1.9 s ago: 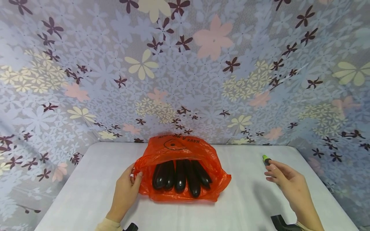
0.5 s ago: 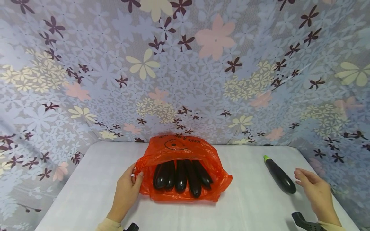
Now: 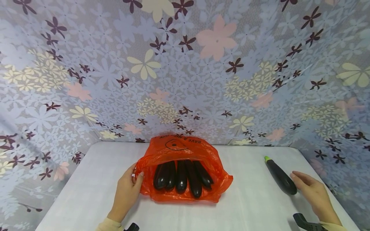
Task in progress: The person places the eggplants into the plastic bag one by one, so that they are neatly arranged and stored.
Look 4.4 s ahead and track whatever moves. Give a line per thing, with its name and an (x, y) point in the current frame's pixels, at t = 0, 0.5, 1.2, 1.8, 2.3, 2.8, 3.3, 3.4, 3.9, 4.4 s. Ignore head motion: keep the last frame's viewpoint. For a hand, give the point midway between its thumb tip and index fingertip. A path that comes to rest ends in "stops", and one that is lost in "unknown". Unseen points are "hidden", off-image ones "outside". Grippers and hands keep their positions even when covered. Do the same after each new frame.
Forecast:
dark purple eggplant with green stem: (281, 176) (281, 176) (280, 176) (280, 175) (278, 172) (273, 174) (264, 177) (262, 177) (255, 178) (244, 182)
right hand: (298, 171) (294, 172) (289, 175) (291, 174) (289, 173) (285, 175) (275, 177) (272, 177) (265, 178) (254, 183)

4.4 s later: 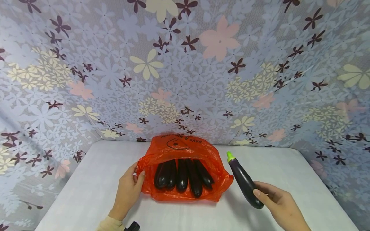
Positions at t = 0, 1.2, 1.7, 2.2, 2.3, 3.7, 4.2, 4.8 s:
dark purple eggplant with green stem: (245, 182) (216, 193) (207, 194) (202, 191) (201, 191) (185, 177) (183, 173) (182, 169)
right hand: (254, 183) (228, 196) (218, 196) (212, 192) (211, 191) (193, 180) (191, 176) (187, 170)

